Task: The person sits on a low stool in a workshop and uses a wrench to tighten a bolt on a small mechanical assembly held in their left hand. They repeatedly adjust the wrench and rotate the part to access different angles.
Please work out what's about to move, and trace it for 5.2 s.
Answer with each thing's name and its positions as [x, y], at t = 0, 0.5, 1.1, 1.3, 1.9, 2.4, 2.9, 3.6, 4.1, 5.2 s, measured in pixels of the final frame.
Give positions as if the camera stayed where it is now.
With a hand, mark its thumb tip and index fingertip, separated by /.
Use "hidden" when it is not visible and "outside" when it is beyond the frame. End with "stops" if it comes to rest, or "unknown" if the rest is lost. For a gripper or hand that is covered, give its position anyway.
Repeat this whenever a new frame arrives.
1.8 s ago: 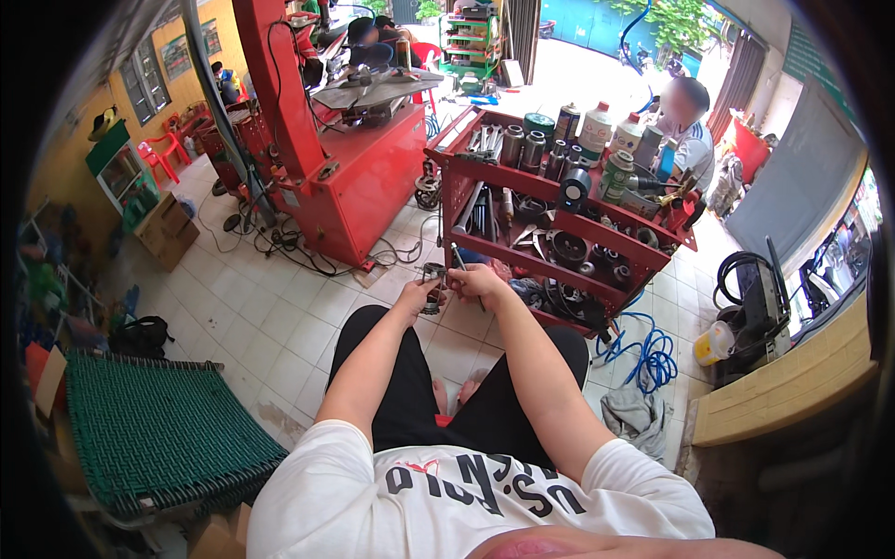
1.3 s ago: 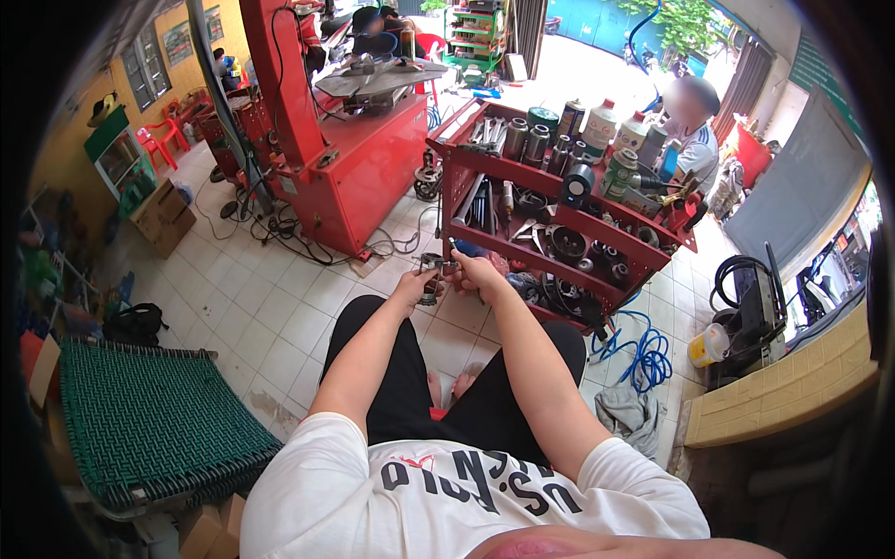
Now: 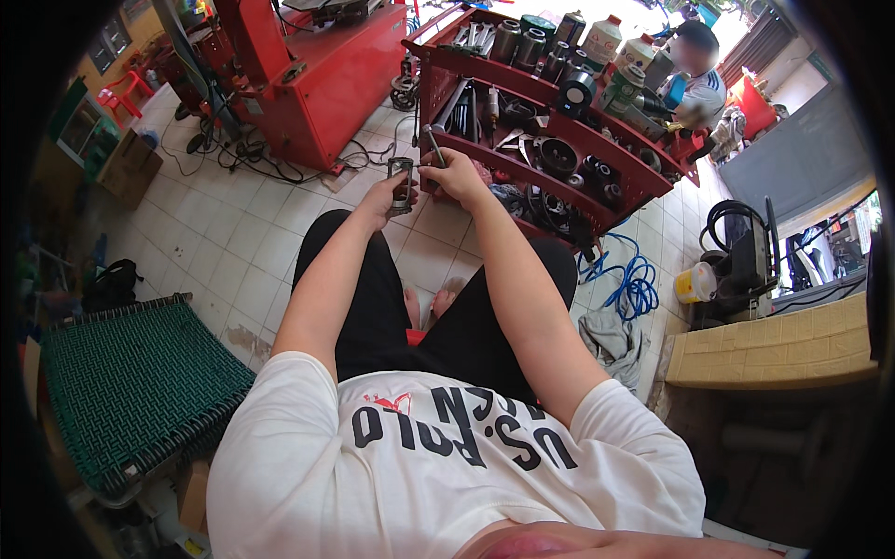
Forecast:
right hand: [421, 168]/[425, 166] [426, 164]/[427, 175] [425, 170]/[429, 165] [425, 166]/[427, 163] [422, 170]/[423, 173] [422, 170]/[422, 176] [427, 160]/[425, 175] [424, 169]/[426, 169] [430, 158]/[429, 173] [439, 159]/[438, 163]

